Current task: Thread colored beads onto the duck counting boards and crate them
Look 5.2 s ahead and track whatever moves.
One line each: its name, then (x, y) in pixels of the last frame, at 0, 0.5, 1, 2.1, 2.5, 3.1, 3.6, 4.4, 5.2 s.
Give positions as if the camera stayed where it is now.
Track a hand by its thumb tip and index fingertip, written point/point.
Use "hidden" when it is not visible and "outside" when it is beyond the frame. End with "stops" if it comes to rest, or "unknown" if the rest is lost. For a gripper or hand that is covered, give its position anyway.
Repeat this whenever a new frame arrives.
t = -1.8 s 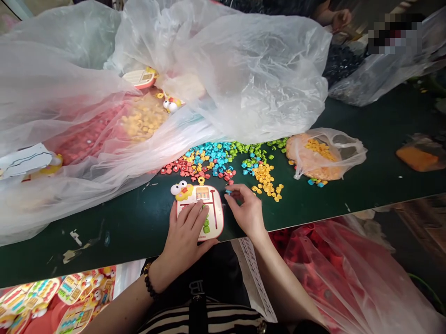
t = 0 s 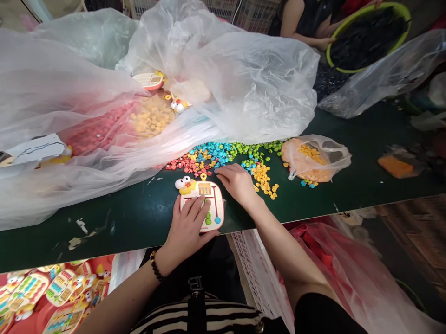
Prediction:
blue bead: (218, 220) (218, 220) (218, 220) (218, 215) (217, 205) (215, 186) (218, 179) (224, 166) hidden
left hand: (215, 227)/(211, 203) (216, 226)/(212, 203) (212, 225)/(196, 191) (219, 230)/(212, 199) (216, 228)/(212, 200) (215, 228)/(211, 200) (218, 229)/(211, 199) (216, 228)/(204, 192) (215, 227)/(202, 192)
right hand: (221, 175)/(214, 174) (227, 172)/(222, 174) (223, 172)/(216, 173) (221, 215)/(215, 212) (219, 205)/(215, 203) (214, 184)/(213, 184) (213, 186)/(213, 188) (222, 170)/(216, 168) (213, 218)/(212, 216)

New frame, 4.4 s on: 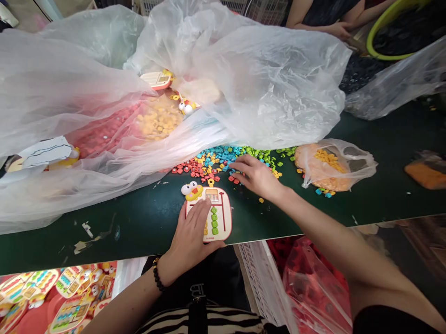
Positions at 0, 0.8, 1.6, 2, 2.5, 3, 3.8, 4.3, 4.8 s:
blue bead: hidden hidden hidden hidden hidden (240, 185) (221, 195) (218, 203) (216, 205)
green bead: (215, 231) (215, 231) (215, 231) (215, 231) (222, 210) stops
left hand: (222, 239)/(211, 201) (221, 237)/(208, 201) (223, 239)/(207, 202) (224, 238)/(207, 201) (224, 240)/(208, 201) (223, 237)/(215, 208) (222, 237)/(216, 208) (221, 237)/(216, 210) (224, 239)/(220, 208)
right hand: (230, 177)/(224, 174) (219, 230)/(218, 227) (209, 211)/(207, 213) (215, 227)/(217, 228) (218, 208)/(219, 212) (240, 183)/(238, 182) (224, 196)/(218, 194) (219, 203)/(211, 200) (230, 170)/(228, 173)

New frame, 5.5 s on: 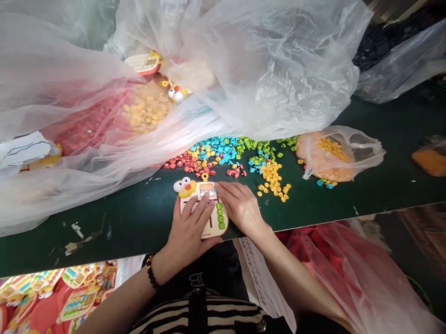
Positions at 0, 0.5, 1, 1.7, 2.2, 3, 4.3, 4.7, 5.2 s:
blue bead: (213, 197) (210, 199) (206, 201) (207, 201) (207, 201) hidden (208, 219) stops
blue bead: hidden hidden hidden hidden (234, 168) hidden hidden hidden (208, 213)
blue bead: hidden hidden hidden hidden hidden hidden (251, 166) (216, 188) hidden
right hand: (220, 196)/(212, 187) (214, 215)/(210, 189) (225, 200)/(218, 188) (238, 161)/(235, 163) (232, 168)/(226, 164) (224, 208)/(211, 197) (251, 169)/(246, 168) (219, 186)/(214, 185) (224, 200)/(210, 191)

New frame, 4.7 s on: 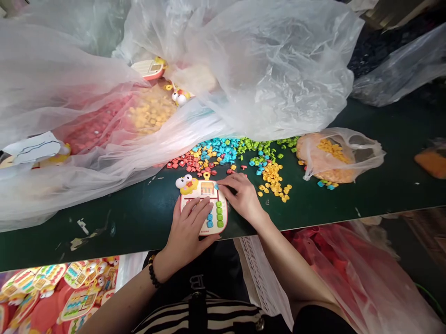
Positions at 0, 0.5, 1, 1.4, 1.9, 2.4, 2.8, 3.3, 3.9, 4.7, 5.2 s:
duck counting board: (204, 207) (203, 207) (202, 206) (204, 208) (205, 207) (204, 207) (203, 207) (202, 206) (201, 205) (201, 203) (186, 215)
blue bead: (210, 225) (210, 225) (210, 225) (210, 225) (210, 225) (210, 225) (210, 225) (210, 225) (210, 225) (210, 225) (196, 236)
green bead: (219, 205) (219, 205) (219, 205) (219, 205) (219, 205) (219, 205) (219, 205) (219, 205) (219, 205) (219, 205) (206, 211)
yellow bead: hidden hidden hidden hidden hidden (261, 192) (245, 195) (235, 193) (215, 184) (214, 183) (200, 190)
left hand: (215, 229)/(213, 205) (215, 229)/(211, 201) (215, 230)/(207, 196) (214, 229)/(212, 202) (215, 230)/(213, 201) (215, 229)/(212, 202) (215, 228)/(212, 203) (214, 228)/(212, 204) (217, 229)/(212, 203) (217, 227)/(214, 203) (202, 236)/(200, 215)
right hand: (219, 185)/(215, 184) (225, 199)/(210, 190) (221, 205)/(202, 199) (274, 194)/(268, 187) (266, 191)/(261, 189) (262, 191)/(257, 193) (247, 196)/(245, 191) (235, 195)/(235, 190) (218, 184)/(213, 181) (212, 181)/(211, 180) (204, 187)/(201, 182)

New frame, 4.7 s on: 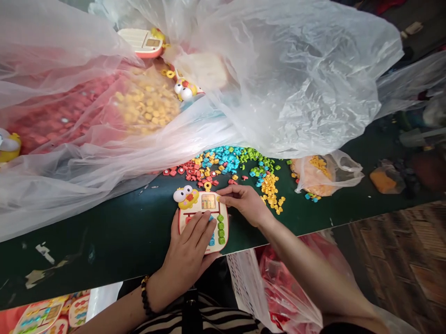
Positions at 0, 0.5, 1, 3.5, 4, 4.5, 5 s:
duck counting board: (203, 221) (190, 240) outside hidden hidden hidden hidden
duck counting board: (202, 76) (202, 76) (202, 76) (200, 263) (200, 226) (200, 221) (202, 218)
blue bead: (212, 242) (200, 262) hidden hidden hidden hidden hidden
green bead: (220, 219) (209, 231) hidden hidden hidden hidden hidden
yellow bead: (218, 198) (205, 209) hidden hidden hidden hidden hidden
left hand: (220, 247)/(217, 220) (205, 259)/(208, 242) outside (101, 314)/(146, 306) (166, 236)/(188, 223) (210, 246)/(214, 224) (211, 246)/(215, 225)
right hand: (217, 196)/(215, 194) (213, 209)/(207, 200) (218, 219)/(212, 212) (243, 196)/(236, 184) (224, 184)/(215, 182) (214, 202)/(204, 196) (219, 200)/(210, 196)

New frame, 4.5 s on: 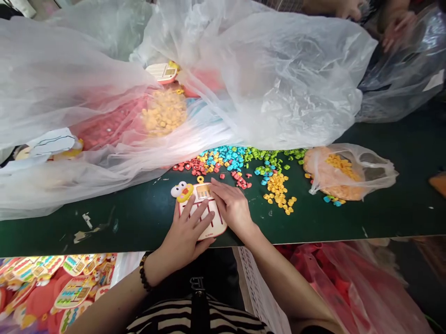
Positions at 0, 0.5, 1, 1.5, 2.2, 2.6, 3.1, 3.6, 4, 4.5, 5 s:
duck counting board: (202, 211) (203, 208) (204, 208) (204, 208) (200, 210) (205, 212) (203, 211) (200, 210) (198, 215) (198, 223) (203, 223)
left hand: (210, 233)/(214, 213) (210, 233)/(215, 214) (214, 234)/(207, 200) (213, 235)/(198, 199) (211, 234)/(201, 203) (210, 236)/(200, 206) (209, 235)/(199, 206) (205, 234)/(206, 212) (201, 235)/(199, 208) (203, 236)/(191, 204) (201, 235)/(196, 209)
right hand: (214, 192)/(205, 186) (218, 190)/(210, 187) (220, 190)/(208, 179) (217, 191)/(211, 183) (220, 204)/(213, 192) (239, 186)/(236, 181) (218, 192)/(214, 180) (216, 196)/(212, 181) (201, 216)/(197, 195) (227, 214)/(217, 201) (246, 189)/(243, 179)

